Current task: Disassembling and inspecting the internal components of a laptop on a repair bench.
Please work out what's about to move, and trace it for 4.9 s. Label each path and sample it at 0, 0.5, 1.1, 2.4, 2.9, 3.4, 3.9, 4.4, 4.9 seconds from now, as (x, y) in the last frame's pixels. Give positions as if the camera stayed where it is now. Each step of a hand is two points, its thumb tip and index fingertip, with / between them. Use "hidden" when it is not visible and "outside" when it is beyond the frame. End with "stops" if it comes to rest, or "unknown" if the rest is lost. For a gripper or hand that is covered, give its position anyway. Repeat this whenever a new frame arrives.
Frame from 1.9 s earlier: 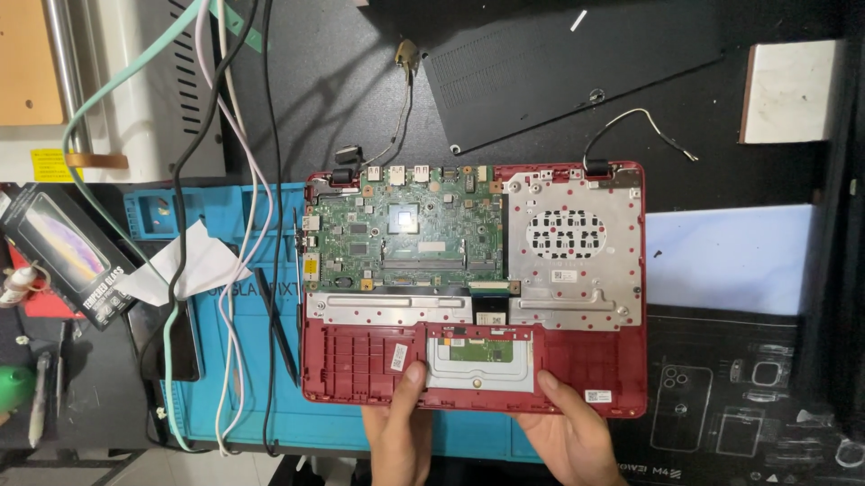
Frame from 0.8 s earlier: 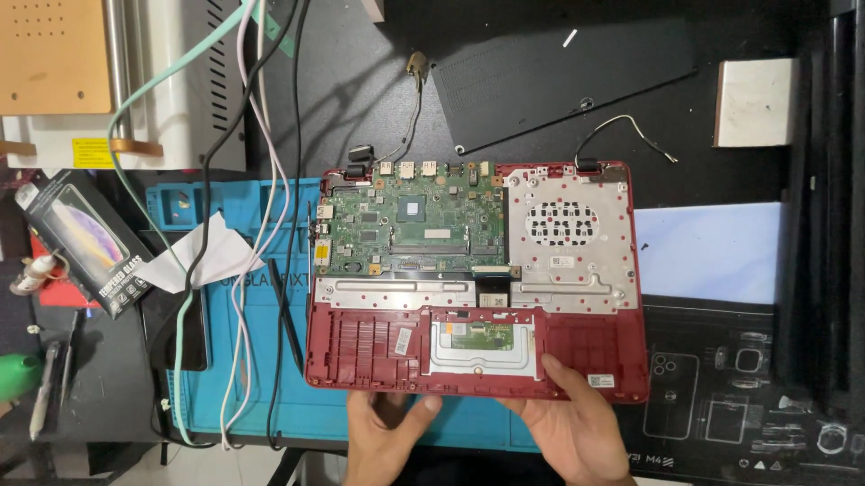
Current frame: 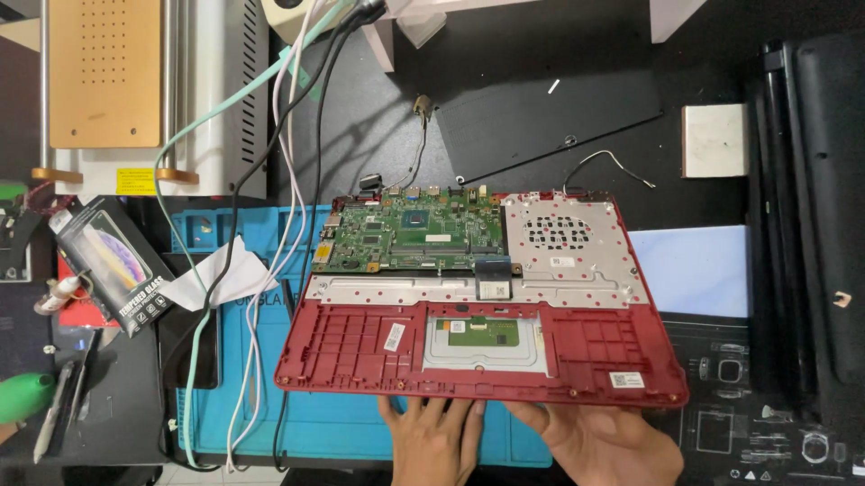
red laptop with exposed motherboard: (477, 283) (474, 249) (458, 263) (472, 246) (465, 251) (472, 251) (473, 250) (482, 244) (481, 243)
left hand: (477, 406)/(474, 383) (475, 418)/(474, 371) (436, 311)/(370, 287) (409, 285)/(366, 275) (408, 281)/(364, 267) (421, 283)/(368, 281) (422, 288)/(370, 299) (407, 323)/(345, 376) (417, 311)/(402, 327)
right hand: (597, 403)/(568, 326) (708, 275)/(574, 237) (726, 277)/(544, 252) (552, 276)/(566, 268) (560, 278)/(591, 265) (555, 279)/(588, 273) (550, 293)/(598, 257) (541, 289)/(558, 251) (550, 294)/(549, 250)

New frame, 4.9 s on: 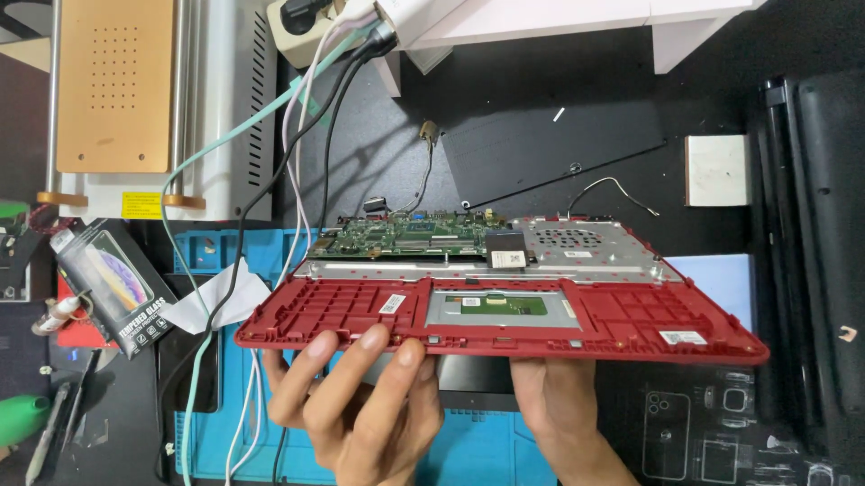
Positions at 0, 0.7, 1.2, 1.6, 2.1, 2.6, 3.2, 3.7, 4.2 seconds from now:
red laptop with exposed motherboard: (487, 278) (482, 275) (480, 274) (487, 283) (487, 291) (493, 310) (481, 309) (477, 307) (471, 310)
left hand: (430, 341)/(419, 356) (405, 331)/(415, 329) (403, 333)/(408, 329) (409, 306)/(426, 294) (415, 302)/(441, 302) (429, 325)/(431, 337) (438, 364)/(439, 372) (466, 403)/(445, 363) (450, 407)/(435, 365)
right hand: (550, 326)/(548, 283) (535, 331)/(550, 287) (534, 344)/(532, 307) (523, 351)/(524, 308) (581, 381)/(614, 378) (591, 348)/(584, 323) (631, 377)/(527, 314) (539, 417)/(505, 355) (494, 393)/(477, 352)

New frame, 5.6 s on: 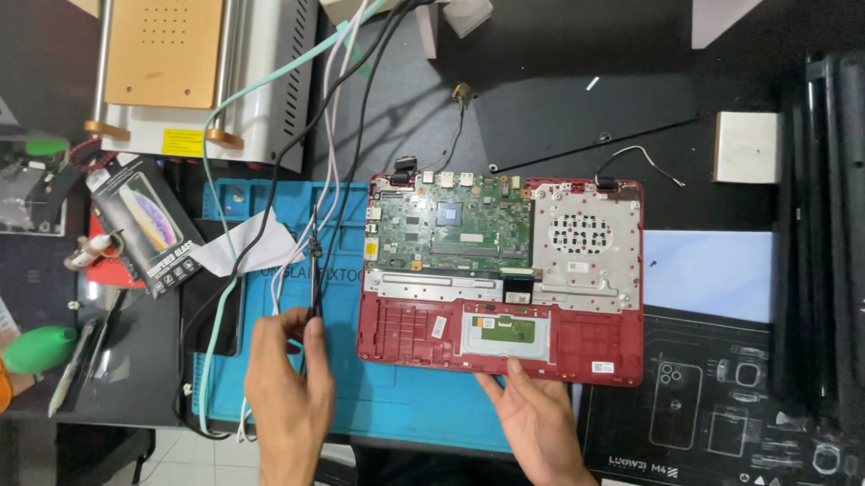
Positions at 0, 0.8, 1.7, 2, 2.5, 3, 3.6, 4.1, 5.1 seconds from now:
black-handled screwdriver with screws on shaft: (315, 294) (515, 366) (538, 364) (541, 358) (515, 341) (506, 340) (505, 336) (531, 346) (552, 382)
left hand: (315, 323)/(302, 317) (482, 376)/(484, 362) (491, 379)/(488, 365) (483, 376)/(481, 363) (459, 359)/(458, 352) (454, 357)/(453, 350) (453, 356)/(452, 348) (468, 358)/(464, 355) (499, 390)/(489, 374)
right hand: (517, 362)/(503, 334) (518, 409)/(514, 337) (532, 405)/(514, 336) (516, 370)/(505, 335) (510, 363)/(503, 331) (500, 358)/(490, 325) (497, 361)/(489, 332) (536, 360)/(510, 324) (529, 412)/(527, 389)

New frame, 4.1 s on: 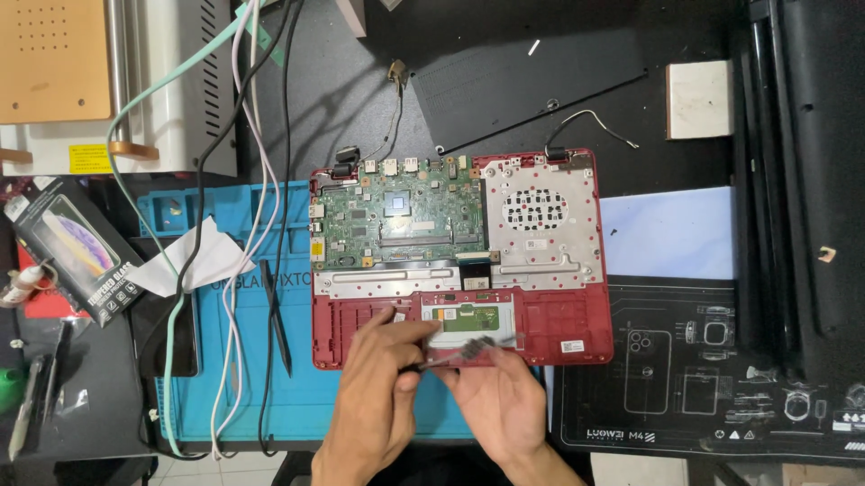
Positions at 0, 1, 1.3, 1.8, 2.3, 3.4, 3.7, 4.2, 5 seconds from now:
black-handled screwdriver with screws on shaft: (430, 363) (467, 390) (480, 410) (478, 406) (478, 408) (457, 333) (455, 345) (363, 433) (331, 383)
left hand: (414, 357)/(412, 353) (456, 382)/(442, 367) (459, 378)/(449, 373) (457, 377)/(447, 370) (457, 381)/(448, 369) (438, 341)/(438, 312) (443, 339)/(443, 323) (419, 394)/(384, 448) (411, 365)/(382, 398)
right hand: (494, 345)/(465, 310) (495, 396)/(492, 373) (496, 403)/(478, 331) (504, 408)/(480, 332) (482, 359)/(473, 328) (476, 349)/(467, 323) (479, 353)/(477, 326) (477, 354)/(471, 322) (473, 358)/(469, 320)

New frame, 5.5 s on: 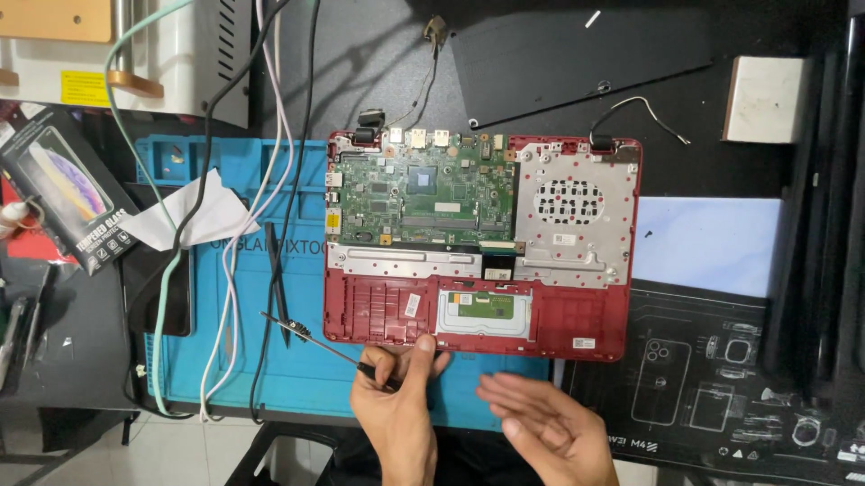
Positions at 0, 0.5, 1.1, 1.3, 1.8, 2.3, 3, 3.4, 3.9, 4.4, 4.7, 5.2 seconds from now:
black-handled screwdriver with screws on shaft: (346, 358) (336, 354) (364, 357) (447, 354) (446, 338) (443, 326) (447, 328) (442, 325) (446, 330) (434, 331) (436, 333) (436, 339)
left hand: (423, 341)/(393, 376) (410, 338)/(380, 370) (399, 352)/(384, 372) (448, 342)/(431, 347) (451, 345)/(431, 345) (440, 328)/(434, 337) (448, 337)/(436, 329) (441, 332)/(430, 326) (438, 342)/(425, 322) (421, 346)/(415, 317) (422, 347)/(416, 319) (421, 355)/(414, 324)
right hand: (512, 428)/(502, 377) (479, 354)/(475, 314) (478, 351)/(478, 312) (483, 350)/(479, 310) (490, 351)/(490, 325) (506, 376)/(502, 320) (537, 357)/(551, 342) (529, 379)/(527, 350) (518, 336)/(522, 296) (520, 336)/(525, 323) (517, 338)/(524, 325) (511, 349)/(520, 330)

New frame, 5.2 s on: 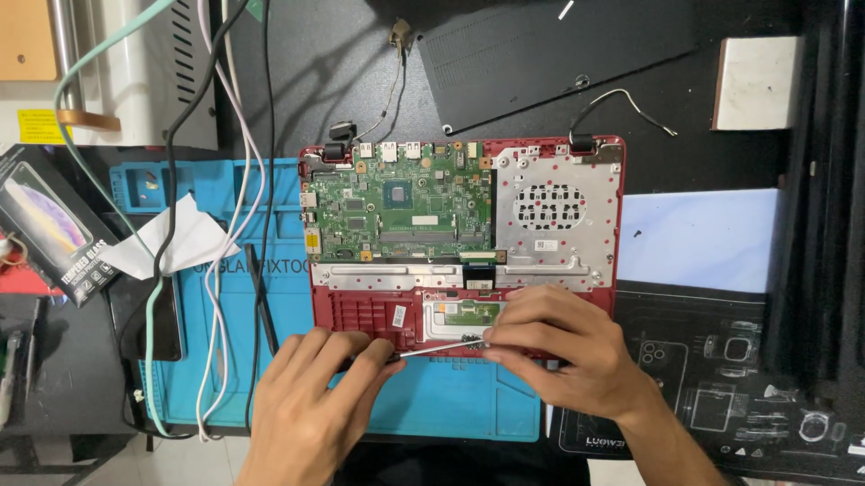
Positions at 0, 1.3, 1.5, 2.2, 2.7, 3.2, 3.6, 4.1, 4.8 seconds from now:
black-handled screwdriver with screws on shaft: (409, 354) (413, 354) (408, 359) (432, 362) (436, 359) (403, 358) (425, 367) (477, 354) hidden
left hand: (396, 371)/(385, 341) (379, 379)/(386, 348) (384, 383)/(381, 349) (409, 382)/(401, 352) (416, 381)/(407, 355) (364, 404)/(370, 357) (370, 442)/(405, 375) (492, 447)/(481, 390) (500, 443)/(480, 401)
right hand: (488, 359)/(495, 340) (506, 331)/(500, 325) (513, 323)/(509, 314) (552, 314)/(551, 307) (549, 295)/(549, 289) (494, 330)/(481, 305) (489, 323)/(481, 305) (491, 335)/(485, 304) (492, 344)/(487, 305)

